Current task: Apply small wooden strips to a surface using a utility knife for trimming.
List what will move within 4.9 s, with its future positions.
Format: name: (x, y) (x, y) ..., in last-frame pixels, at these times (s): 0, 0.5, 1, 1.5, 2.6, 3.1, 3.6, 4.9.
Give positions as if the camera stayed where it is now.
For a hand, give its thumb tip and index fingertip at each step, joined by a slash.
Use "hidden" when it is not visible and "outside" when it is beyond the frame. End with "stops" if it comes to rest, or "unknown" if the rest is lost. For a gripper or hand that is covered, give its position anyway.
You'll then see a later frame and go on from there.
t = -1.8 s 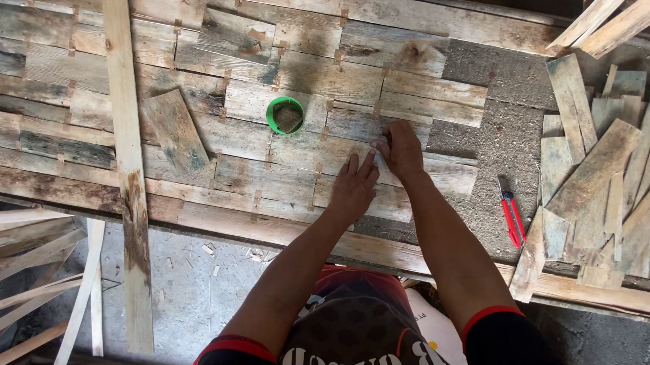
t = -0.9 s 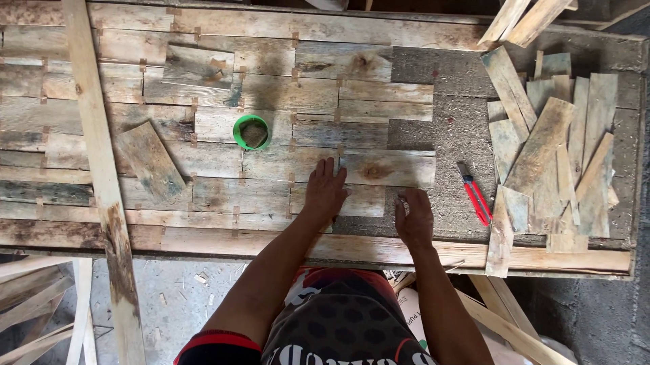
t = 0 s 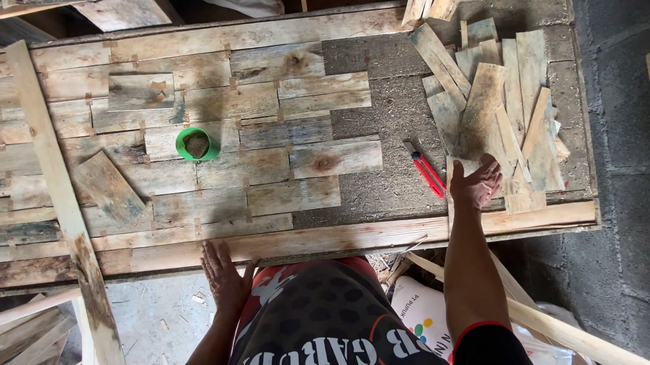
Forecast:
wide weathered wood slat: (481, 116) (482, 113) (479, 108) (371, 155) (372, 122) (377, 121) (333, 166) (362, 124)
left hand: (257, 260)/(222, 240) (252, 283)/(248, 283) (272, 271)/(262, 280) (321, 162)/(316, 148) (321, 135)/(320, 130) (322, 141)/(322, 135) (287, 181)/(288, 179) (311, 134)/(310, 131)
right hand: (454, 162)/(490, 157) (454, 153)/(494, 143) (479, 150)/(492, 145) (418, 149)/(418, 141) (414, 126)/(418, 116) (420, 124)/(424, 113) (376, 173)/(381, 164) (405, 136)/(410, 131)

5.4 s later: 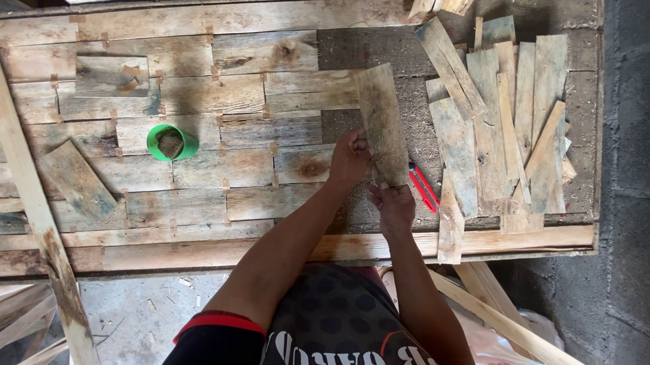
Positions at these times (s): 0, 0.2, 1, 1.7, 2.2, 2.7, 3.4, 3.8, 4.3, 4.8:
wide weathered wood slat: (382, 125) (392, 123) (401, 116) (399, 109) stops
red utility knife: (421, 186) (421, 181) (450, 158) (432, 91) (429, 80) (427, 76) (430, 91) (436, 103) (428, 86) (423, 86)
left hand: (370, 151)/(368, 131) (378, 143)/(376, 124) (399, 155)/(401, 135) (405, 168)/(407, 124) stops
right hand: (382, 184)/(385, 177) (411, 190)/(424, 181) (433, 182)/(449, 155) (418, 121)/(433, 90) (413, 114)/(430, 78) (414, 109)/(423, 75) (416, 124)/(424, 95) (425, 136)/(428, 110) (419, 108)/(423, 90) (413, 110)/(413, 96)

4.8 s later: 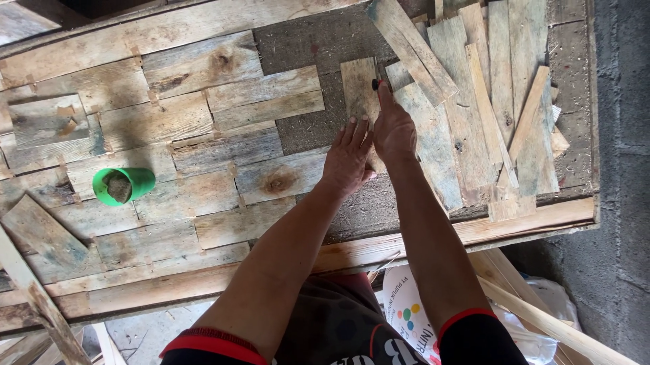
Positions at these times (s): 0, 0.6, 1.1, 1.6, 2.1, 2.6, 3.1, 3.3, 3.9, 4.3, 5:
red utility knife: (378, 92) (379, 108) (381, 122) (382, 132) (385, 142) (388, 154) (389, 162) (390, 171) (396, 147) (387, 150) (386, 166)
right hand: (380, 108)/(379, 91) (386, 133)/(385, 107) (388, 148)/(390, 119) (384, 159)/(384, 140) (394, 164)/(391, 140) (396, 176)/(393, 150) (394, 185)/(395, 158) (394, 197)/(395, 170) (399, 170)/(401, 142) (394, 176)/(391, 147) (391, 191)/(391, 165)

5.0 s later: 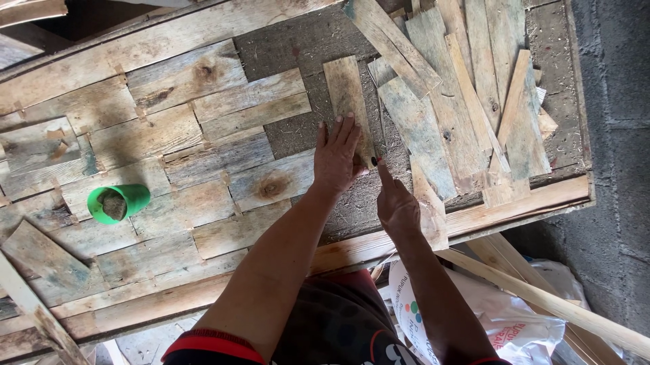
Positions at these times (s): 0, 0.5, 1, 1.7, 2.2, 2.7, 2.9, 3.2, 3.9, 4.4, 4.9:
wide weathered wood slat: (348, 111) (348, 111) (349, 111) (349, 104) (353, 102) (322, 131) stops
red utility knife: (376, 164) (379, 186) (442, 170) stops
left hand: (369, 176)/(358, 122) (369, 176)/(359, 123) (360, 146)/(358, 118) (283, 190)/(279, 173) (279, 193)/(272, 174) (287, 191)/(277, 172) (287, 190)/(278, 171) (287, 188)/(279, 171) (291, 184)/(285, 163) stops
right hand: (384, 189)/(382, 164) (387, 211)/(385, 184) (436, 192)/(446, 161) (340, 139)/(368, 107) (355, 141)/(382, 108) (341, 133)/(326, 109) (340, 135)/(326, 110) (342, 139)/(324, 111) (345, 135)/(323, 109) (346, 141)/(331, 109) (346, 138)/(330, 111)

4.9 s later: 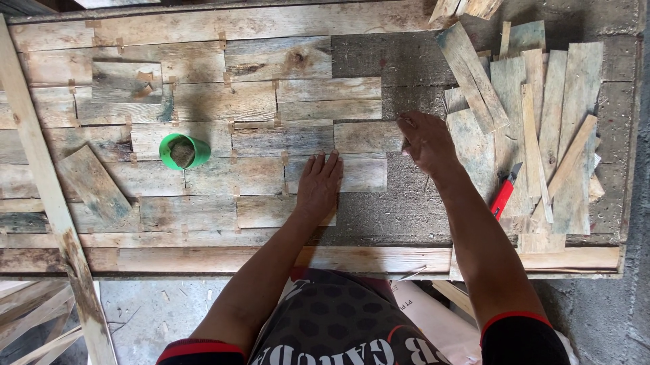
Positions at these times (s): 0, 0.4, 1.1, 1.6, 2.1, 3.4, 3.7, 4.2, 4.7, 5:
thin wood slivers: hidden hidden (450, 125) (445, 145) (449, 159) (446, 96) (452, 86) (442, 103) (439, 90) (463, 97)
left hand: (339, 179)/(339, 157) (345, 176)/(344, 150) (347, 172)/(345, 150) (344, 172)/(345, 148) (340, 171)/(344, 147) (337, 169)/(342, 147) stops
right hand: (402, 150)/(397, 121) (400, 148)/(397, 119) (433, 150)/(449, 149) (445, 163)/(453, 164) (435, 175)/(444, 167) (437, 105)/(446, 101) (449, 99)/(455, 102) (446, 111)/(451, 103) (440, 100)/(450, 98) (457, 113)/(462, 115)

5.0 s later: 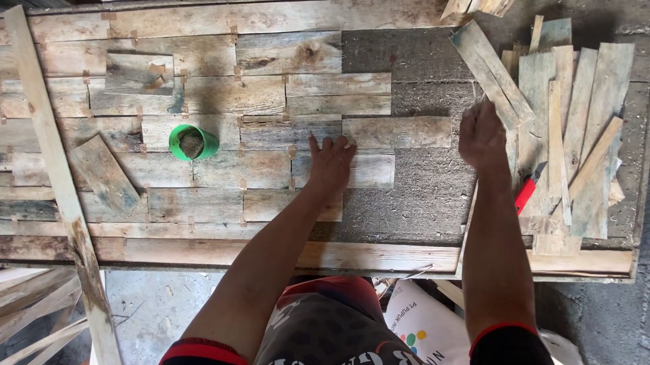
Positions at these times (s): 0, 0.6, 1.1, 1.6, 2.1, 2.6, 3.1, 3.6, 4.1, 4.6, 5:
red utility knife: (526, 192) (526, 192) (526, 192) (526, 192) (526, 192) (526, 192) (526, 192) (526, 192) (510, 200) (521, 202) (486, 198)
narrow pale wood strip: (558, 152) (558, 152) (558, 152) (558, 152) (541, 155) (529, 191) (423, 203) (413, 196) (430, 201) (436, 192) (439, 195)
thin wood slivers: (475, 93) (406, 305) (398, 285) hidden hidden hidden hidden hidden hidden hidden hidden
left hand: (341, 161)/(352, 144) (327, 184)/(328, 171) (293, 300)/(289, 294) (276, 291)/(273, 273) (316, 294)/(311, 279) (362, 280)/(357, 263) (409, 247)/(409, 245) (402, 235)/(401, 236) (410, 232)/(409, 232) (415, 229)/(414, 228) (419, 227)/(411, 217)
right hand: (468, 112)/(472, 115) (407, 315)/(411, 323) (392, 304)/(400, 299) (514, 255)/(517, 255) (542, 218)/(552, 219) (519, 243)/(519, 240) (412, 252)/(411, 248) (446, 248)/(451, 238) (491, 218)/(519, 210) (504, 222)/(524, 216) (479, 218)/(507, 194)

